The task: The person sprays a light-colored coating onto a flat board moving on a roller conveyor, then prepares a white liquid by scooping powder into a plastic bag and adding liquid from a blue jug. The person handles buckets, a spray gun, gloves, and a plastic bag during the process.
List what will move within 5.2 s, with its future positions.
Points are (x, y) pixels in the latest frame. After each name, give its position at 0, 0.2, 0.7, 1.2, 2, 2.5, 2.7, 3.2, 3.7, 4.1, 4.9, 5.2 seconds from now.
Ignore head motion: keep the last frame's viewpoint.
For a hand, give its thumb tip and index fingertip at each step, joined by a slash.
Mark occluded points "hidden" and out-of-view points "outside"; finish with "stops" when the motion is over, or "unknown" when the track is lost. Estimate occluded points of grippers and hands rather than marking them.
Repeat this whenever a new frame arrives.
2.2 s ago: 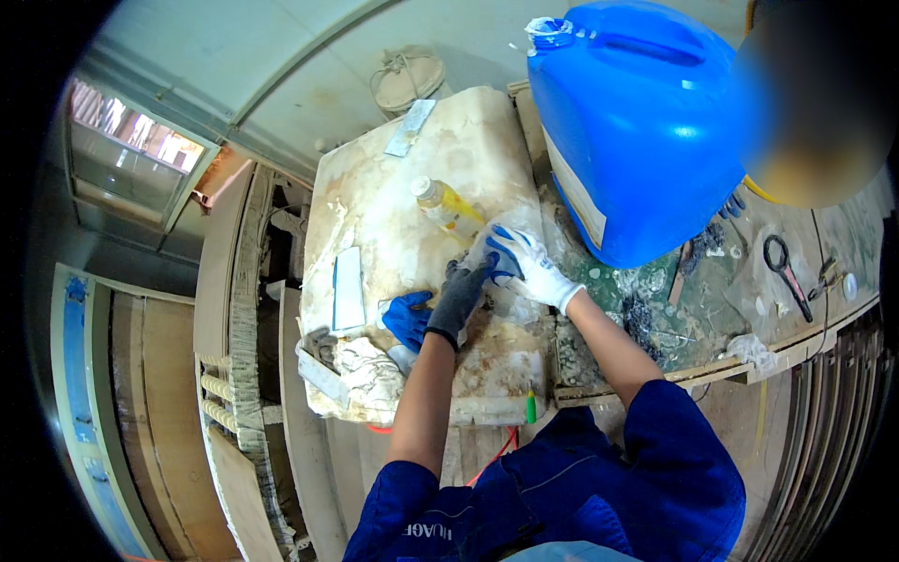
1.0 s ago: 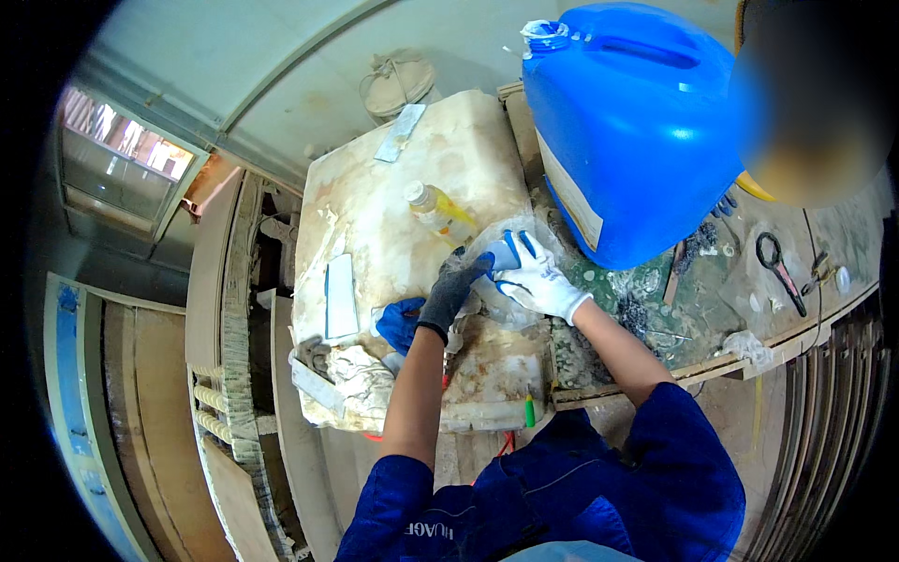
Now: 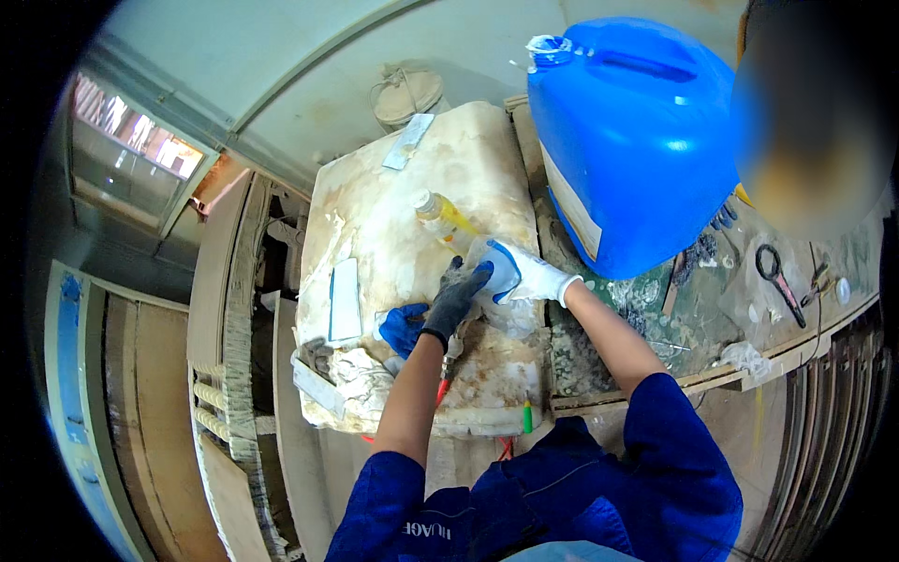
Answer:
spray gun with plastic-bag-lined cup: (496, 275) (465, 275) (380, 512) outside outside outside outside outside outside outside outside outside
left hand: (482, 272)/(468, 261) (444, 275)/(456, 271) (371, 533)/(371, 514) outside outside outside outside outside outside outside outside outside
right hand: (497, 304)/(488, 242) (509, 299)/(501, 237) (429, 366)/(411, 337) (381, 517)/(366, 514) outside outside outside outside outside outside outside outside

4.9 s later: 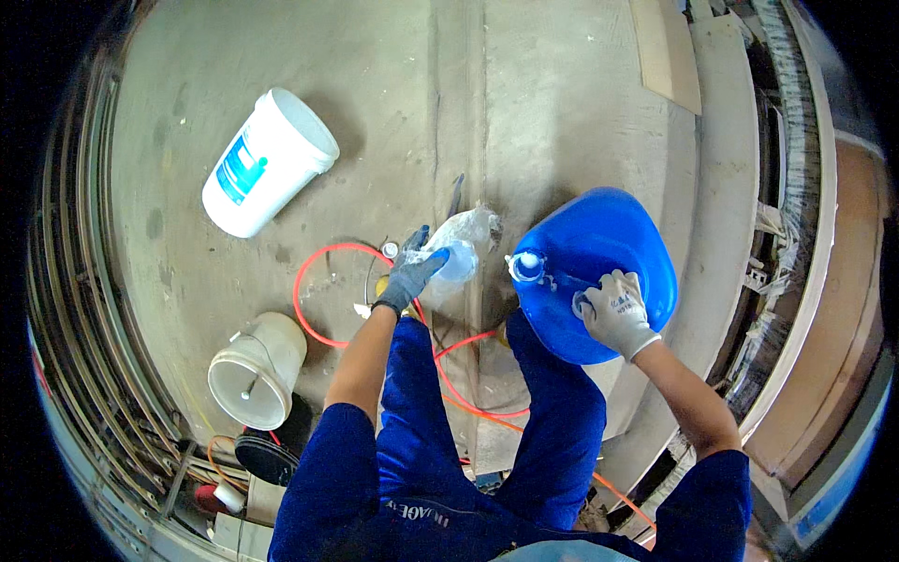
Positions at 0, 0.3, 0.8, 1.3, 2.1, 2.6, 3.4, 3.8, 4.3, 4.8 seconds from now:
spray gun with plastic-bag-lined cup: (455, 259) (462, 254) (452, 253) (448, 248) (437, 242) (437, 236) stops
blue plastic jug: (596, 274) (577, 277) (562, 274) (555, 272) (545, 264) (538, 265) (532, 265) stops
small round jug cap: (583, 303) (553, 307) (531, 303) (522, 297) (498, 289) (494, 288) (490, 284) stops
left hand: (444, 255)/(424, 231) (449, 249)/(428, 223) (447, 250)/(421, 227) (444, 245)/(417, 223) (436, 238)/(409, 219) (432, 233)/(408, 216) stops
right hand: (586, 304)/(593, 306) (559, 309)/(566, 310) (534, 307)/(545, 309) (524, 303)/(537, 306) (500, 293)/(510, 292) (496, 292)/(508, 292) (493, 287)/(504, 286) (494, 283)/(504, 284) stops

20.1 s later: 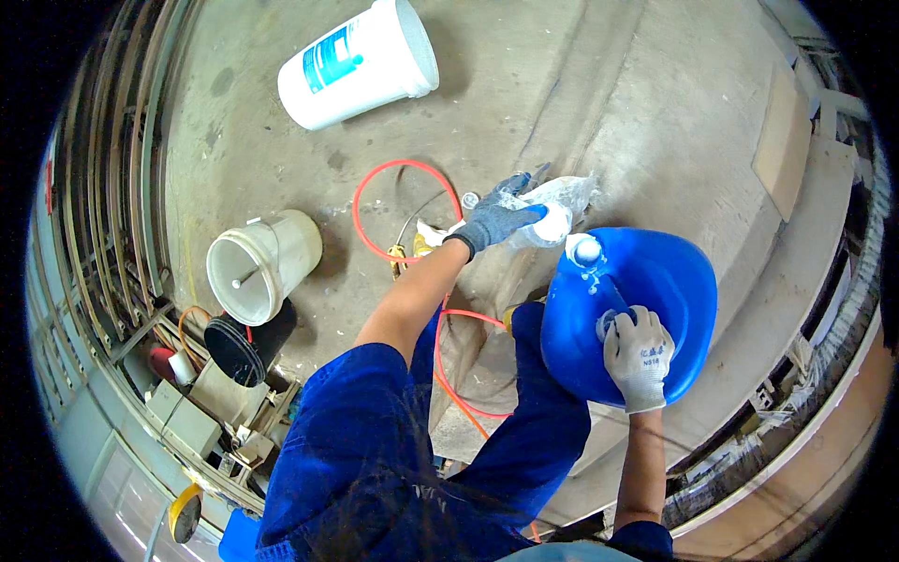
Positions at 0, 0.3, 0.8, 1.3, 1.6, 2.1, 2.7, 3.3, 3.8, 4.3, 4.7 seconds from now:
small round jug cap: (607, 325) (604, 320) (605, 322) (595, 316) (592, 312) stops
right hand: (614, 329)/(620, 323) (610, 325)/(618, 321) (610, 325)/(618, 324) (600, 320)/(609, 320) (598, 318)/(605, 316) stops

